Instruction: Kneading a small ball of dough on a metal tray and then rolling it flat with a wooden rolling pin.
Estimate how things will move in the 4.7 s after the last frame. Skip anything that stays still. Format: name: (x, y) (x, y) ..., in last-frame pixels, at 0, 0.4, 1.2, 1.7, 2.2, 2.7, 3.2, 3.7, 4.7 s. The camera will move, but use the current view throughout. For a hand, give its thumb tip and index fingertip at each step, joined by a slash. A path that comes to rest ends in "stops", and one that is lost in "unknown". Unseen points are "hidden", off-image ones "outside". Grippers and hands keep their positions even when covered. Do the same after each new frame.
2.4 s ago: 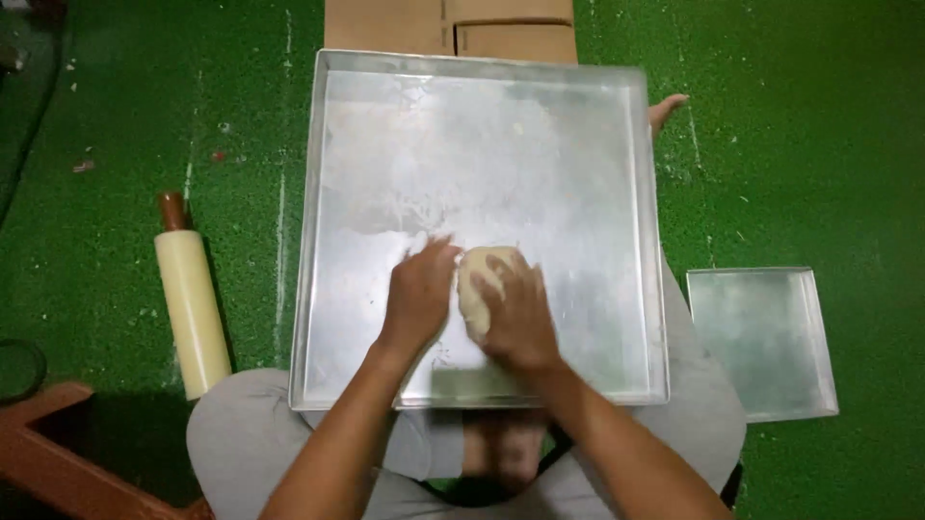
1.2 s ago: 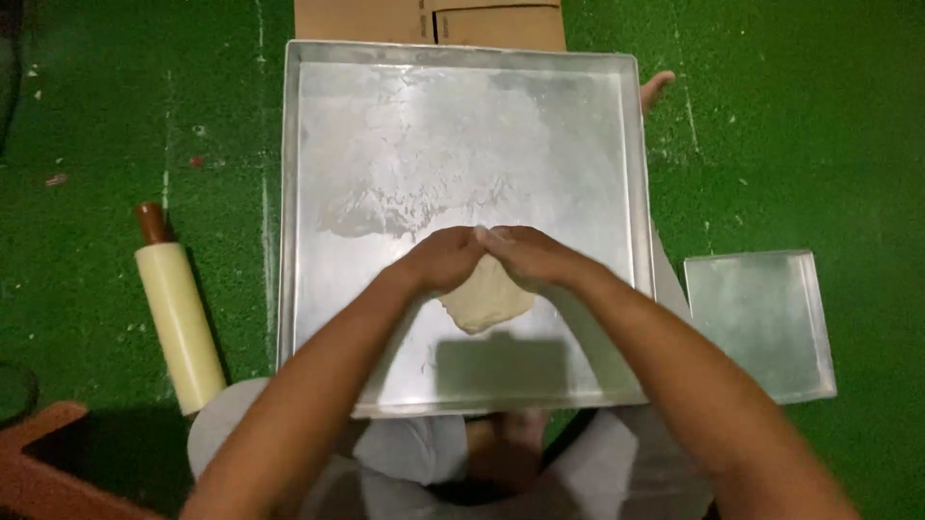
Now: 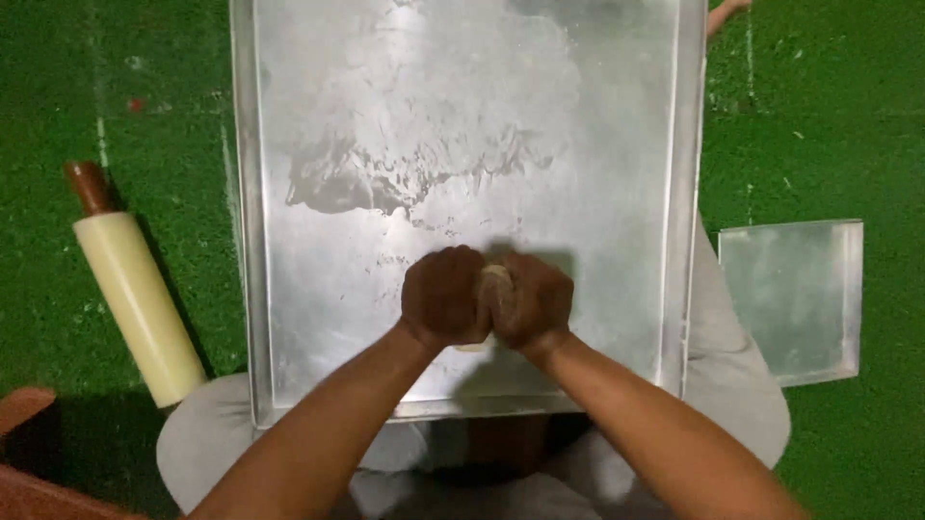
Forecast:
large lump of dough: (486, 300) (489, 309) (485, 367) (483, 325) (480, 370) (461, 393) (478, 379) (470, 295) (494, 326)
left hand: (494, 285)/(478, 281) (484, 273)/(479, 280) (477, 323)/(477, 313) (478, 277)/(468, 293) (456, 389)/(465, 332) (400, 315)/(407, 280) (417, 313)/(438, 275) (404, 319)/(418, 266) (421, 271)/(446, 242)
right hand: (486, 281)/(492, 277) (482, 271)/(500, 275) (487, 312)/(487, 300) (484, 272)/(505, 298) (473, 402)/(481, 336) (450, 429)/(490, 344) (481, 403)/(509, 352) (494, 368)/(507, 311) (485, 353)/(520, 299)

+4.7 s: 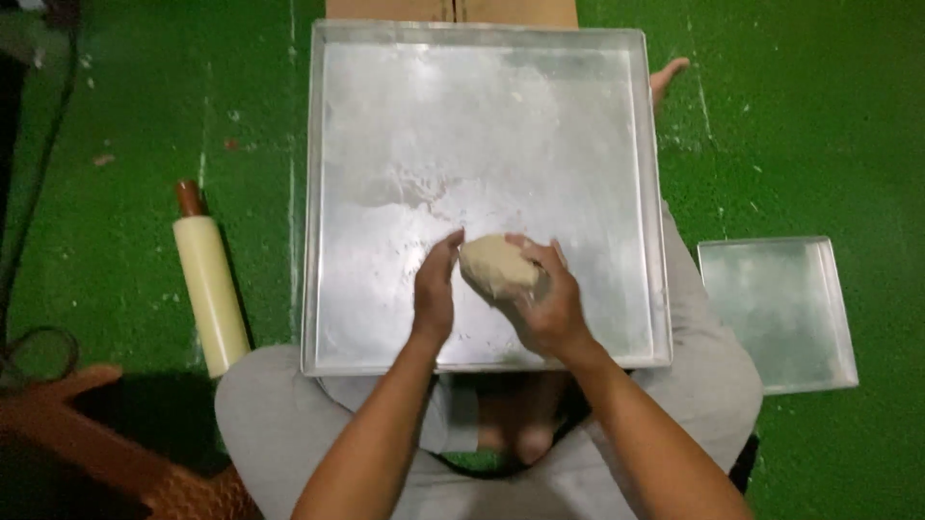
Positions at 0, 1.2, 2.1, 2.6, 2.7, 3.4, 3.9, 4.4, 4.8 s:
large lump of dough: (500, 269) (497, 264) (489, 285) (486, 289) (484, 297) (504, 285) (496, 274) (494, 282) (632, 251)
left hand: (444, 243)/(462, 228) (479, 223)/(475, 238) (475, 262)/(471, 278) (471, 232)/(477, 261) (481, 234)/(481, 266) (467, 234)/(474, 227) (481, 245)/(482, 270) (484, 207)/(487, 235) (464, 191)/(478, 215)
right hand: (494, 284)/(519, 251) (475, 234)/(492, 241) (480, 266)/(482, 268) (482, 241)/(497, 267) (479, 256)/(503, 277) (522, 305)/(520, 287) (485, 261)/(493, 256) (482, 234)/(509, 260) (665, 267)/(690, 242)

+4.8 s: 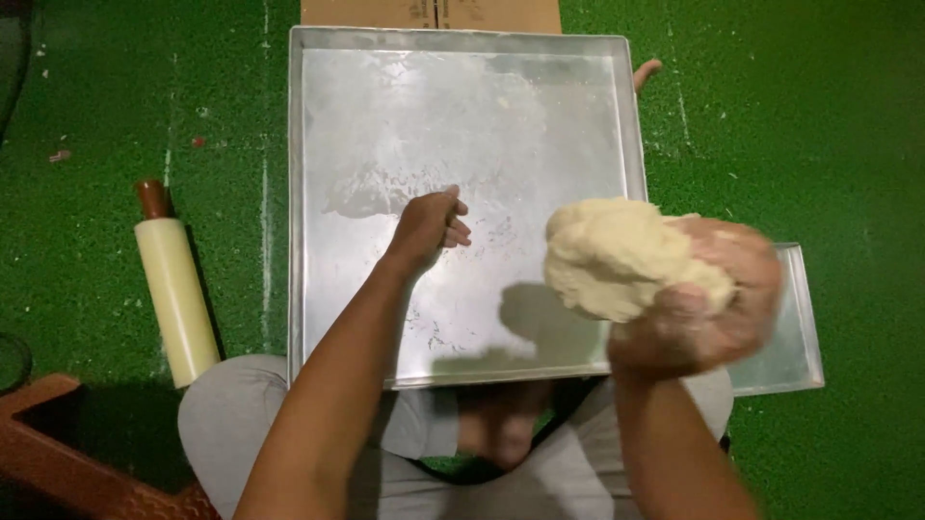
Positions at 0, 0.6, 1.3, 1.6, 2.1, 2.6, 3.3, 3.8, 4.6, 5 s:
large lump of dough: (624, 260) (495, 288) (483, 281) (471, 281) (464, 322) (598, 276) (726, 340) (742, 366) (689, 375) (679, 374)
left hand: (450, 189)/(465, 214) (498, 225)/(501, 242) (474, 225)/(470, 254) (476, 208)/(477, 216) (471, 215)/(474, 218) (476, 238)/(477, 230) (508, 259)/(503, 238) (770, 372)/(787, 366) (702, 386)/(702, 383) (705, 392)/(706, 380)
right hand: (659, 279)/(685, 252) (527, 246)/(540, 216) (475, 227)/(491, 259) (464, 288)/(482, 244) (436, 355)/(472, 280) (630, 269)/(614, 256) (769, 343)/(808, 330) (705, 375)/(732, 353) (734, 413)/(729, 413) (756, 472)/(766, 470)

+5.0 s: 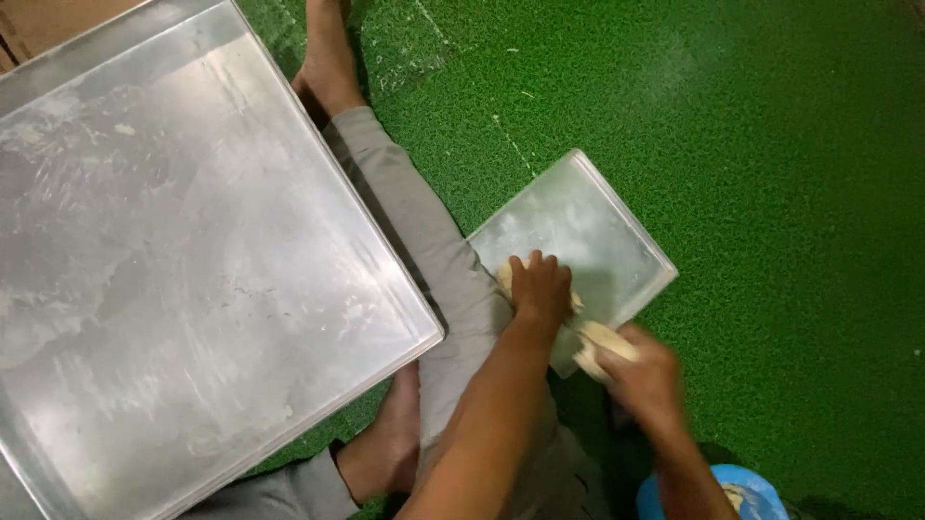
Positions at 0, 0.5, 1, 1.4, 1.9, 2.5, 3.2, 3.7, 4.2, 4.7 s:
large lump of dough: (532, 287) (557, 294) stops
small piece of dough: (604, 351) (615, 289) (309, 342) (230, 398) (193, 380) (152, 360) (152, 360) (152, 360) (152, 360) (173, 357)
large square metal tray: (152, 267) (152, 267) (152, 267) (152, 267) (169, 243) (171, 234) (203, 244) (166, 253) stops
left hand: (559, 293)/(557, 280) (595, 256)/(599, 221) (263, 299)/(284, 255) (75, 401)/(206, 323) (4, 406)/outside outside/(42, 376) (26, 382)/(78, 386) (25, 475)/outside outside (31, 423)/outside
right hand: (605, 356)/(614, 348) (680, 314)/(618, 271) (291, 396)/(321, 342) (147, 408)/(178, 401) (167, 397)/(162, 317) (334, 141)/(357, 93) (383, 154)/(404, 183) (354, 174)/(383, 137) (310, 274)/(297, 235) (221, 351)/(215, 305)

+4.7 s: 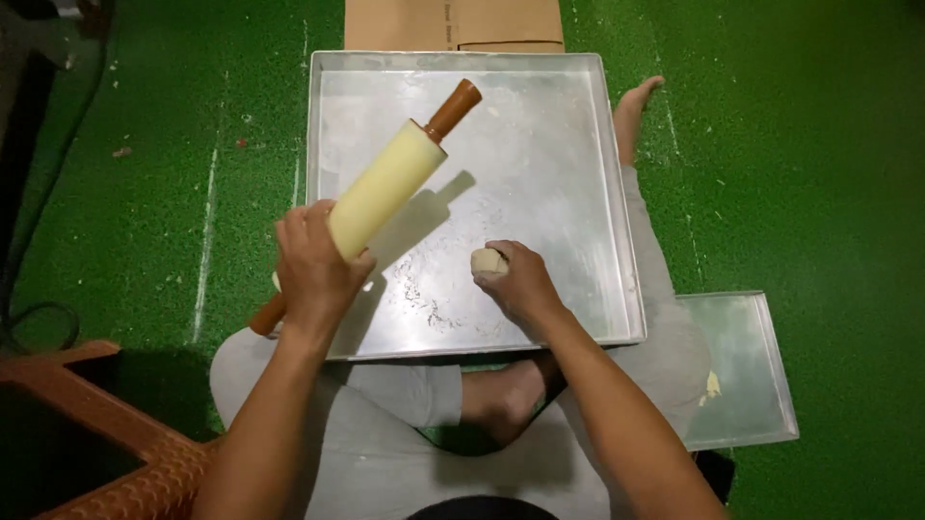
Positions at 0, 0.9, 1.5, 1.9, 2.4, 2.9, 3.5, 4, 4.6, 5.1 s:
small piece of dough: (488, 264) (469, 261) (451, 258) stops
cream rolling pin with wooden handles: (364, 209) (449, 281) (465, 295) (470, 272) (467, 232) (469, 259) (466, 286) (470, 316) (471, 289) (470, 254)
left hand: (361, 253)/(332, 203) (422, 307)/(440, 255) (395, 268)/(382, 284) (390, 226)/(384, 248) (380, 168)/(380, 177) (395, 234)/(387, 251) (396, 280)/(396, 266) (400, 329)/(404, 298) (404, 251)/(399, 261) (397, 209)/(389, 236)
right hand: (480, 279)/(489, 247) (530, 268)/(540, 251) (535, 270)/(547, 279) (535, 231)/(556, 250) (540, 169)/(547, 171) (538, 215)/(547, 232) (537, 265)/(540, 259) (539, 326)/(554, 292) (546, 264)/(555, 270) (544, 207)/(554, 233)

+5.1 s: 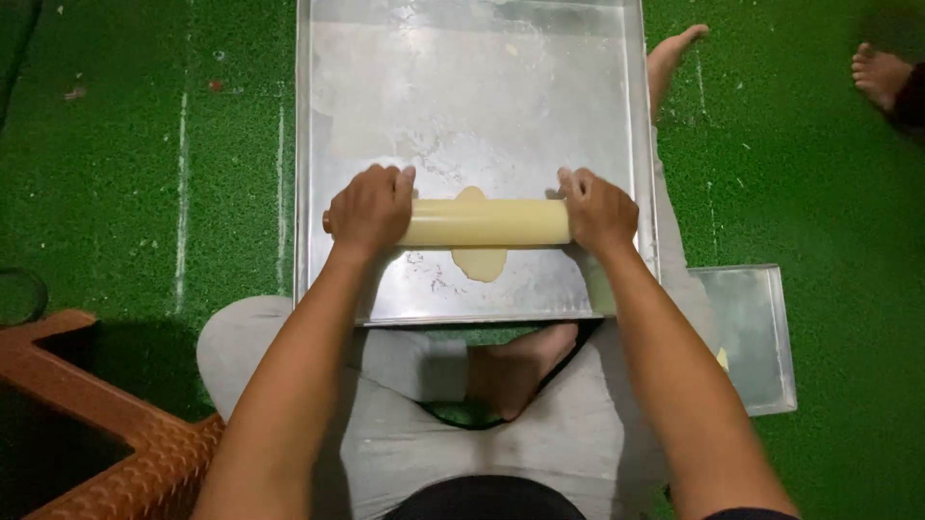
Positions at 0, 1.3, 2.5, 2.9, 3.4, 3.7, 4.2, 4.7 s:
cream rolling pin with wooden handles: (478, 222) (484, 229) (480, 232) (475, 268) (480, 264) (481, 223) (477, 190) (473, 242)
left hand: (406, 172)/(396, 202) (422, 199)/(406, 215) (418, 214)/(403, 224) (404, 262)/(403, 248) (412, 246)/(395, 216) (411, 166)/(394, 136) (388, 129)/(386, 166) (400, 226)/(382, 235)
right hand: (564, 174)/(571, 202) (568, 192)/(576, 216) (566, 200)/(572, 227) (559, 263)/(568, 252) (548, 248)/(573, 229) (565, 163)/(597, 142) (571, 121)/(566, 152) (553, 219)/(561, 228)

